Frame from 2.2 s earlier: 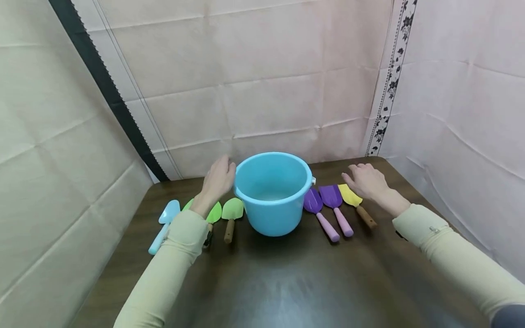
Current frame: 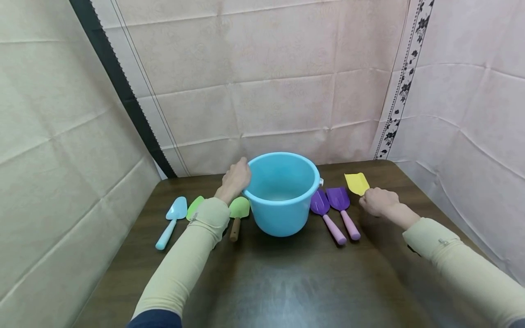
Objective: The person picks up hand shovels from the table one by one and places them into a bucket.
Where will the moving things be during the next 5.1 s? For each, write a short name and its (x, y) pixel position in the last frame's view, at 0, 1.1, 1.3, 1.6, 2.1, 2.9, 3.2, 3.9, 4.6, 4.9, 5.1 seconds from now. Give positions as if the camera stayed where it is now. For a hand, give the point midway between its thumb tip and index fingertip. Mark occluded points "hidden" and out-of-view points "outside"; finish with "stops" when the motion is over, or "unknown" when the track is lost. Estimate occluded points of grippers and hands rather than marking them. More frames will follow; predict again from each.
yellow shovel with wooden handle: (362, 190) (361, 173) (361, 173) (357, 170) (353, 164) (344, 154) (339, 152) (307, 160) (286, 177) (283, 181) (282, 184)
right hand: (365, 203) (366, 185) (364, 184) (363, 180) (358, 174) (352, 165) (347, 162) (319, 167) (298, 177) (292, 180) (290, 183)

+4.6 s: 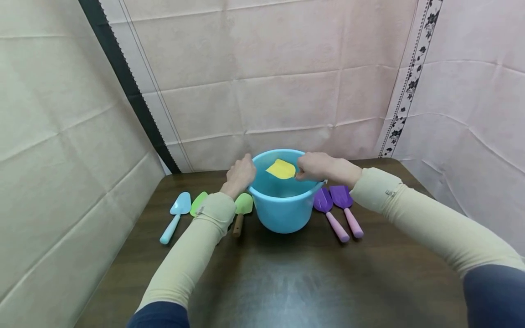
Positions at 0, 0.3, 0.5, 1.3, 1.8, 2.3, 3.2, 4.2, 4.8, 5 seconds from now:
yellow shovel with wooden handle: (290, 173) (287, 178) (286, 181) (285, 191) (282, 192) (284, 192) (283, 193) stops
right hand: (301, 174) (295, 177) (294, 180) (291, 189) (288, 192) (290, 192) stops

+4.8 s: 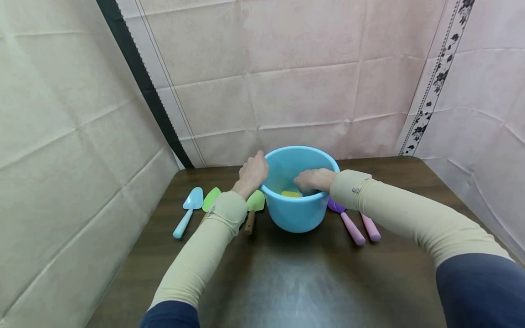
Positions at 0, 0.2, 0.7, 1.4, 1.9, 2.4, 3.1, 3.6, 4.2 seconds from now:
purple shovel with pink handle: (364, 215) (364, 215) (364, 215) (364, 215) (364, 215) (364, 215) (363, 210) (361, 193) (364, 182)
right hand: (304, 194) (305, 193) (301, 194) (325, 142) (362, 178) (362, 212) (366, 214) (367, 199) (368, 187)

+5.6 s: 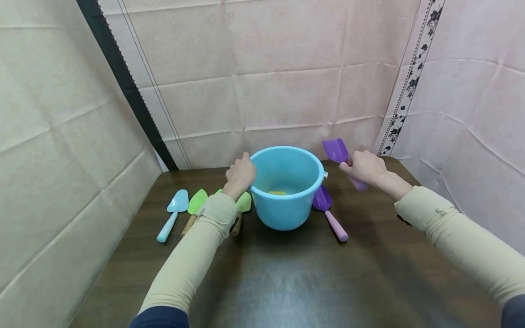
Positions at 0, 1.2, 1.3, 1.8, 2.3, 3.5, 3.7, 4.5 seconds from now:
purple shovel with pink handle: (343, 163) (311, 157) (307, 158) (295, 171) (291, 178) (282, 190) stops
right hand: (347, 168) (316, 160) (312, 160) (298, 171) (292, 177) (282, 189) (281, 191) (280, 194)

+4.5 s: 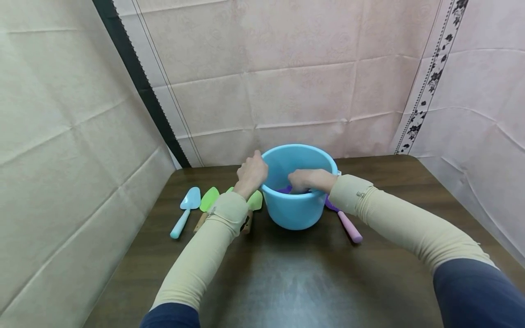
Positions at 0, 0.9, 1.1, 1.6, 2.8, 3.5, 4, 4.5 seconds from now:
right hand: (292, 193) (292, 193) (292, 192) (300, 163) (341, 213) (341, 221) (343, 219) (344, 215)

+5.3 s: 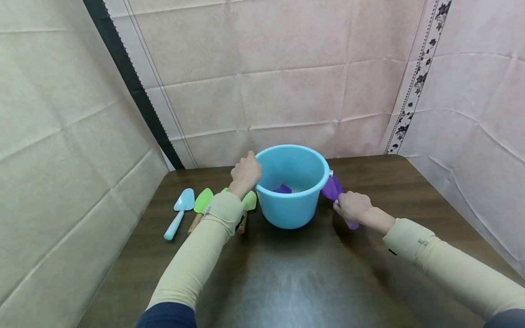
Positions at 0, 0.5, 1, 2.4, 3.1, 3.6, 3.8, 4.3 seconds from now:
purple shovel with pink handle: (338, 200) (338, 196) (339, 192) (341, 182) (343, 179) (344, 175) (346, 170) (343, 155)
right hand: (339, 208) (339, 204) (339, 199) (342, 187) (344, 184) (347, 180) (348, 175) (344, 160)

